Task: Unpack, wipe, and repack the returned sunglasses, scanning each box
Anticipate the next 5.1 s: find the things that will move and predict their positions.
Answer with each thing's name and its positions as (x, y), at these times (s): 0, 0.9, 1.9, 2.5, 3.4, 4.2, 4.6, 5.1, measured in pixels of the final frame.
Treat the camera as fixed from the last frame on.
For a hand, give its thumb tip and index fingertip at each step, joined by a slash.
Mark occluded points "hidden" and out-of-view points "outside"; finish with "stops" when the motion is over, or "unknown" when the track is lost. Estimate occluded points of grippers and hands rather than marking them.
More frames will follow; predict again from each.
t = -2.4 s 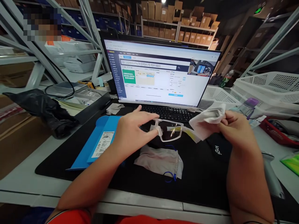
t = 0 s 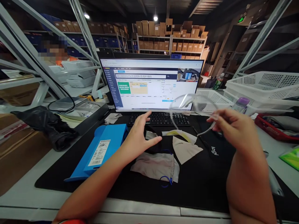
clear-framed sunglasses: (194, 109) (214, 99) (194, 95) (197, 94) (182, 102) (175, 110) (169, 110) (169, 107)
narrow white protective sleeve: hidden hidden (161, 133) (155, 133) (153, 157) (142, 157) (146, 156) (138, 156)
left hand: (159, 137)/(153, 114) (172, 131)/(170, 128) (158, 122)/(152, 123) (153, 130)/(157, 130) (146, 156)/(143, 162) (151, 170)/(152, 171) (144, 143)/(146, 143) (139, 142)/(138, 143)
right hand: (212, 117)/(210, 120) (230, 108)/(227, 113) (208, 109)/(205, 114) (211, 107)/(210, 112) (197, 111)/(198, 117) (188, 117)/(190, 122) (184, 119)/(185, 124) (183, 121)/(184, 123)

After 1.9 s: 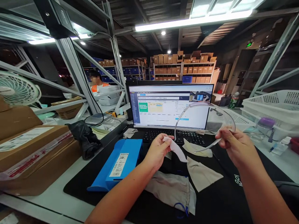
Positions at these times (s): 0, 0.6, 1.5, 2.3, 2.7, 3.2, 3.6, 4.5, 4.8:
clear-framed sunglasses: (206, 115) (209, 114) (196, 121) (189, 128) (184, 127) (184, 125) (178, 127) (174, 152) (177, 158)
narrow white protective sleeve: (176, 149) (170, 149) (167, 175) (156, 174) (161, 172) (154, 171) (154, 165) (158, 173) (160, 170)
left hand: (174, 138)/(168, 139) (168, 146)/(172, 146) (160, 173)/(157, 179) (165, 190)/(165, 192) (160, 158)/(161, 159) (155, 156)/(154, 158) (154, 158)/(156, 160) (157, 167)/(161, 159) (161, 172)/(160, 171)
right hand: (222, 129)/(219, 133) (225, 127)/(225, 131) (211, 130)/(212, 136) (202, 136)/(205, 141) (199, 137)/(199, 142) (198, 139)/(198, 141) (194, 142)/(195, 145) (188, 154)/(190, 160) (186, 157)/(190, 161)

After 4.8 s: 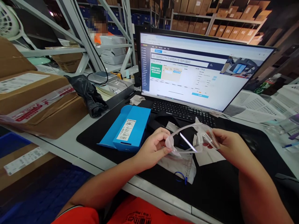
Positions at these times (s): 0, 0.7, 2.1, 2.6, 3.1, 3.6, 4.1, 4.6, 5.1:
clear-framed sunglasses: (192, 138) (181, 132) (217, 152) (219, 149) (201, 153) (196, 149) (190, 153) (180, 143) (178, 136)
gray pouch with blue drawstring: (178, 165) (178, 165) (168, 128) (172, 126) (171, 123) (169, 122) (168, 121) (165, 120) (163, 118)
narrow white protective sleeve: (172, 146) (172, 141) (203, 152) (205, 146) (189, 151) hidden hidden hidden hidden
left hand: (174, 148)/(171, 147) (167, 142)/(164, 137) (167, 109)/(163, 113) (168, 130)/(170, 131) (173, 142)/(174, 139) (177, 137)/(175, 141) (179, 134)/(178, 139) (172, 134)/(173, 136) (166, 130)/(169, 133)
right hand: (203, 139)/(204, 142) (193, 138)/(195, 135) (235, 160)/(230, 156) (237, 160)/(233, 157) (216, 165)/(213, 161) (209, 162)/(208, 156) (203, 162)/(201, 157) (190, 154)/(184, 149) (191, 143)/(183, 140)

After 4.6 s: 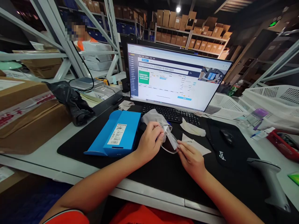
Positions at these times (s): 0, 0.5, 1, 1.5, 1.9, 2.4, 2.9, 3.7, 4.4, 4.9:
clear-framed sunglasses: (170, 141) (167, 134) (166, 132) hidden hidden hidden hidden hidden hidden hidden
gray pouch with blue drawstring: (155, 121) (153, 119) (154, 121) (149, 120) (151, 124) (157, 124) (160, 122) (165, 119) (165, 119) (178, 122)
left hand: (162, 132)/(163, 135) (156, 130)/(159, 132) (156, 133)/(158, 134) (152, 131)/(154, 133) (157, 137)/(160, 139) (152, 125)/(150, 117) (159, 136)/(161, 132) (158, 130)/(157, 129) (146, 121)/(146, 129) (157, 129)/(156, 134)
right hand: (179, 150)/(174, 146) (179, 140)/(172, 137) (171, 133)/(168, 133) (157, 132)/(155, 133) (160, 136)/(158, 141) (160, 133)/(159, 134) (165, 132)/(164, 139) (170, 125)/(170, 129) (198, 114)/(196, 115) (218, 106)/(217, 108)

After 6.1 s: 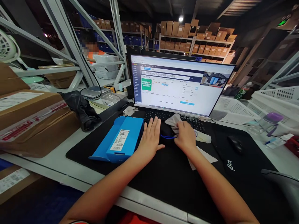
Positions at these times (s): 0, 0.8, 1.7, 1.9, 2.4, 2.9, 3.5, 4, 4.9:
gray pouch with blue drawstring: (177, 124) (203, 121) (162, 155) (165, 157) (172, 158) (166, 164) (176, 157) (174, 151) (172, 141)
black glasses case: (165, 136) (166, 138) (160, 159) (169, 169) (174, 170) (172, 173) (176, 164) (183, 164) (178, 147)
yellow lens in white sleeve: (203, 137) (203, 137) (203, 137) (203, 137) (203, 137) (203, 137) (203, 137) (203, 137) (192, 132)
left hand: (163, 141)/(162, 120) (162, 147)/(165, 147) (171, 175)/(178, 171) (165, 175)/(166, 166) (163, 171)/(163, 164) (157, 171)/(159, 170) (162, 167)/(164, 156) (169, 170)/(179, 141) (166, 152)/(168, 133)
right hand: (179, 135)/(177, 127) (203, 121)/(207, 110) (172, 155)/(167, 151) (176, 159)/(169, 152) (172, 156)/(164, 149) (172, 168)/(161, 160) (194, 159)/(189, 159) unknown

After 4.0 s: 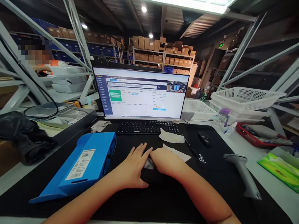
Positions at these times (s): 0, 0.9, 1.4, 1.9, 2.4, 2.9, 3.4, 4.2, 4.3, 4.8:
gray pouch with blue drawstring: (149, 160) (146, 151) (146, 151) (146, 151) (146, 151) hidden hidden hidden hidden hidden
black glasses case: (152, 172) (147, 156) (141, 158) stops
yellow lens in white sleeve: (171, 137) (168, 136) (167, 137) (167, 137) (140, 138) (136, 147) (147, 141) (134, 145) (134, 147) (137, 147)
left hand: (145, 183)/(153, 149) (141, 164)/(142, 143) (146, 163)/(146, 145) (142, 156)/(143, 147) (127, 145)/(130, 143) (120, 155)/(113, 158) (139, 157)/(129, 132) (131, 150)/(123, 140) (131, 150)/(123, 141) (128, 151)/(125, 141)

